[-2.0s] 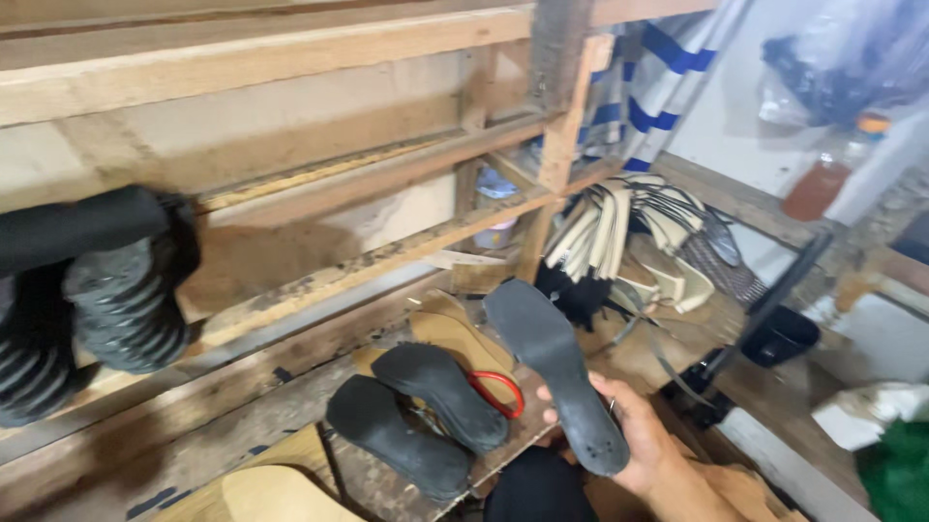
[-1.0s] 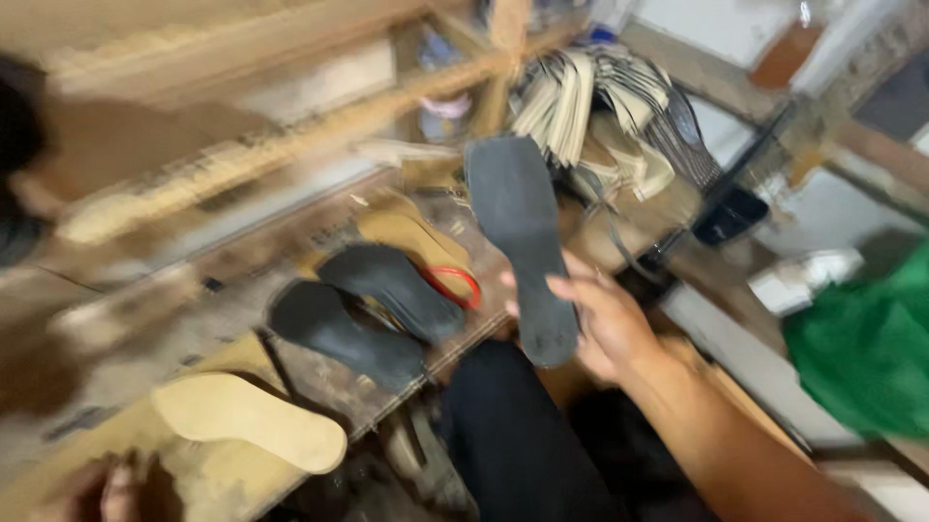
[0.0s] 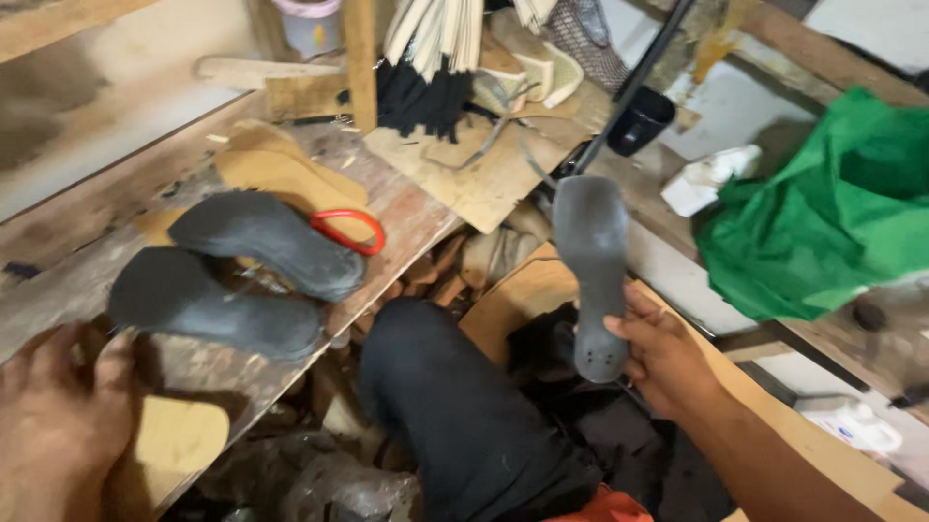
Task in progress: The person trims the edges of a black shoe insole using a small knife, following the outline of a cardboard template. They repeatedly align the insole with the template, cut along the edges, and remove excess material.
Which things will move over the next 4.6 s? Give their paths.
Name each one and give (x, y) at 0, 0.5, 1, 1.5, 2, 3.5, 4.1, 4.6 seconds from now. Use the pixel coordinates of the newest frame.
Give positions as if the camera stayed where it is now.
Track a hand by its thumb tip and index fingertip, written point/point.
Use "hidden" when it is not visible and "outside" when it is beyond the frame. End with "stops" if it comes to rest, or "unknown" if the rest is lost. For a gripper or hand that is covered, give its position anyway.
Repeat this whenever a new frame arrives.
black shoe insole: (597, 276) (605, 273) (593, 89) (322, 198) stops
round-toed cardboard template: (167, 435) (167, 435) (167, 435) (167, 435) (6, 403) outside outside outside
pointed cardboard template: hidden hidden outside outside outside outside outside (32, 431)
left hand: (126, 327)/(80, 319) (129, 337)/(80, 310) (88, 334)/(42, 317) outside outside outside outside outside
right hand: (612, 324)/(598, 288) (622, 304)/(610, 283) (530, 143)/(534, 128) (200, 352)/(182, 312) (55, 419)/(24, 380) outside outside outside

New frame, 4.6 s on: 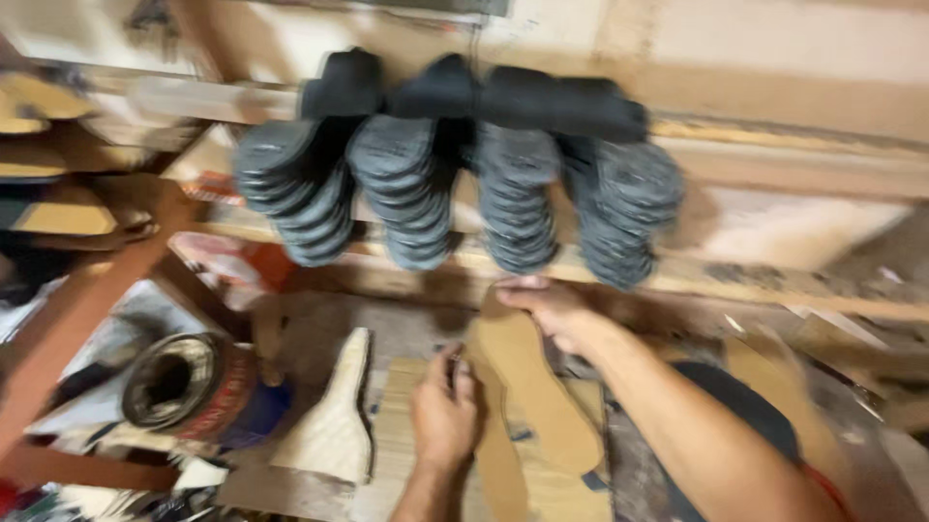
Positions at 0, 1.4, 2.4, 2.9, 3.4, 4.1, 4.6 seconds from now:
black shoe insole: (692, 460) (692, 460) (692, 460) (678, 449) (679, 455) (508, 445) (453, 433)
round-toed cardboard template: (543, 386) (802, 458) (851, 466) (858, 471) stops
pointed cardboard template: (496, 449) (496, 449) (496, 449) (496, 449) (496, 449) (496, 449) (522, 426)
left hand: (463, 366)/(457, 345) (503, 396)/(490, 371) (509, 402)/(505, 385) (515, 405)/(513, 389) (507, 404)/(505, 390) (492, 434)/(483, 407) (428, 415)/(427, 388)
right hand: (492, 289)/(488, 288) outside/(848, 488) outside outside/(748, 475) outside/(753, 457) (613, 497)/(589, 480) outside/(566, 460)

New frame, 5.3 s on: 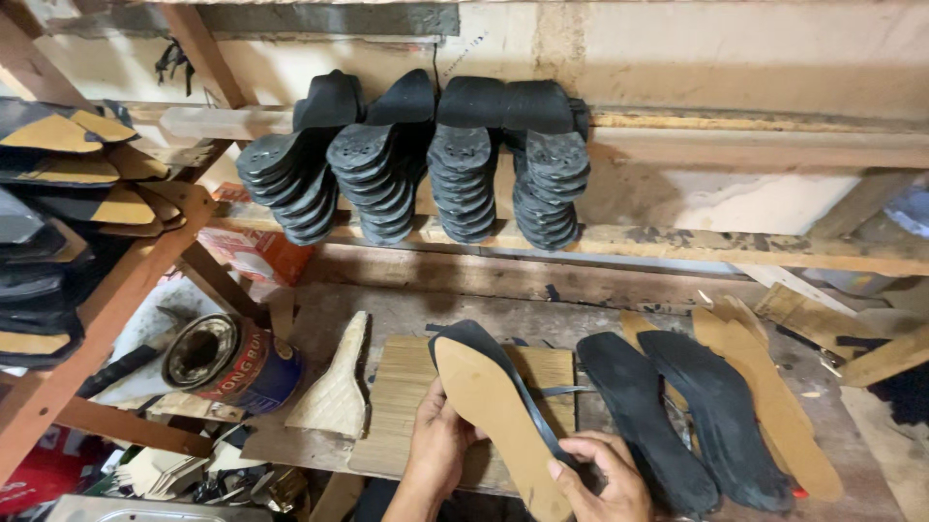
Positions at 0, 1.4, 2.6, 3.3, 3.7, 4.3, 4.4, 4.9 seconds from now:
black shoe insole: (508, 380) (514, 421) stops
pointed cardboard template: (504, 423) (518, 440) (514, 443) stops
left hand: (464, 387)/(473, 373) (508, 405)/(494, 382) (500, 403)/(489, 380) stops
right hand: (556, 460)/(565, 437) (579, 510)/(571, 488) (571, 518)/(564, 493) outside/(561, 497) stops

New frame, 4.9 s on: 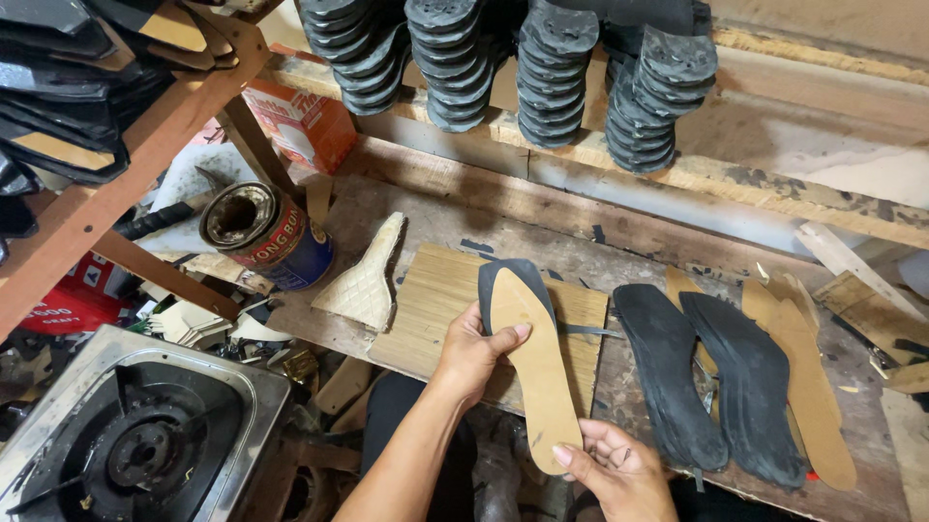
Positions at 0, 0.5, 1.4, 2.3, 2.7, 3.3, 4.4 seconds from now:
pointed cardboard template: (539, 368) (537, 366) (537, 364) (538, 382) (542, 383) (543, 387) (549, 381)
thin metal tool: hidden hidden hidden (648, 452) (628, 464) (602, 479) (608, 468)
left hand: (527, 328)/(520, 307) (525, 326)/(522, 309) (522, 323)/(518, 307) (524, 336)/(522, 318) (528, 334)/(525, 321) (531, 340)/(527, 328) (536, 334)/(536, 320)
right hand: (563, 451)/(561, 425) (561, 449)/(560, 425) (565, 445)/(558, 423) (702, 405)/(629, 407) (578, 448)/(565, 436) (562, 466)/(556, 452) (566, 452)/(560, 443)

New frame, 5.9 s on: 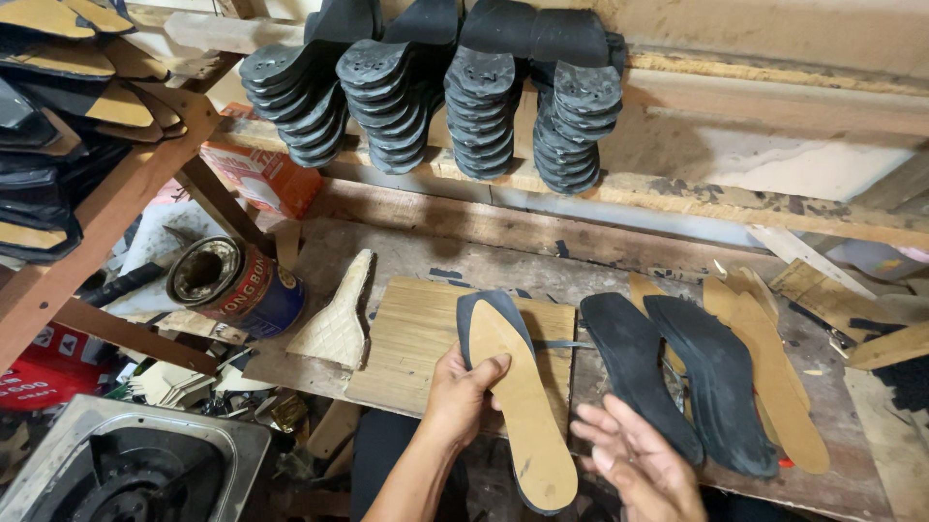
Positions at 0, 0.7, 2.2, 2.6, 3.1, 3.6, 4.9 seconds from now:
black shoe insole: (518, 387) (548, 422) (548, 414) (548, 419) (541, 415) (543, 416) (506, 409)
pointed cardboard template: (524, 402) (551, 440) (551, 431) (549, 436) (543, 434) (546, 434) (511, 423)
thin metal tool: hidden (558, 415) (575, 354) (575, 358) (564, 372) (589, 400) (545, 427)
left hand: (504, 357)/(503, 343) (542, 413)/(545, 395) (549, 411)/(553, 396) (548, 413)/(551, 397) (539, 407)/(541, 393) (542, 412)/(543, 394) (500, 399)/(497, 385)
right hand: (609, 455)/(606, 406) (577, 417)/(565, 408) (581, 361)/(576, 350) (584, 363)/(578, 352) (588, 385)/(583, 376) (612, 418)/(607, 406) (544, 485)/(540, 447)

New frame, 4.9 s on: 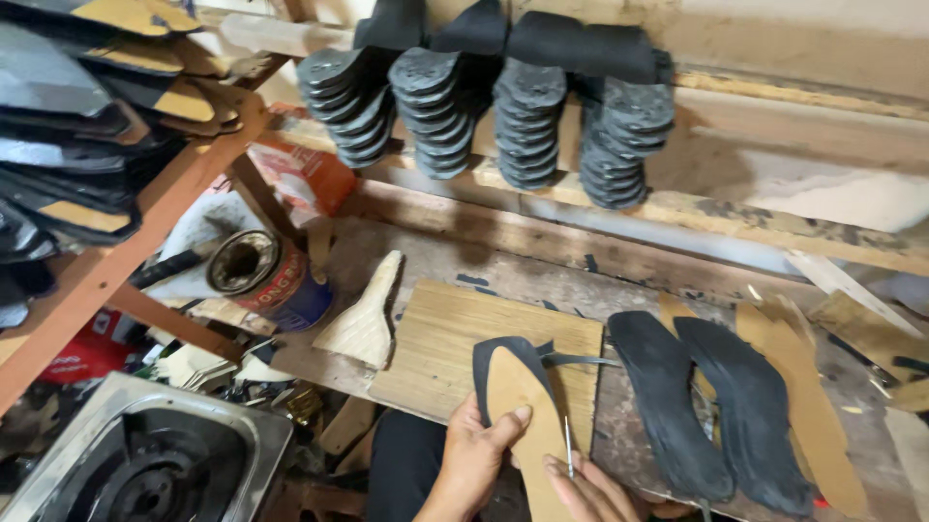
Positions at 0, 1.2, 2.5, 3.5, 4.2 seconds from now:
black shoe insole: (530, 422) (480, 400) (451, 389) (472, 392) (564, 336)
pointed cardboard template: (534, 436) (589, 393) (592, 390) (593, 390) (517, 368)
thin metal tool: (568, 444) (621, 412) (618, 424) (615, 422) (546, 364)
left hand: (524, 411)/(522, 397) (422, 364)/(459, 361) (460, 338)/(478, 331) (473, 304)/(513, 310) (528, 310)/(538, 305)
right hand: (565, 504)/(562, 464) (589, 452)/(601, 399) (595, 462)/(605, 404) (596, 462)/(608, 409) (544, 436)/(541, 380)

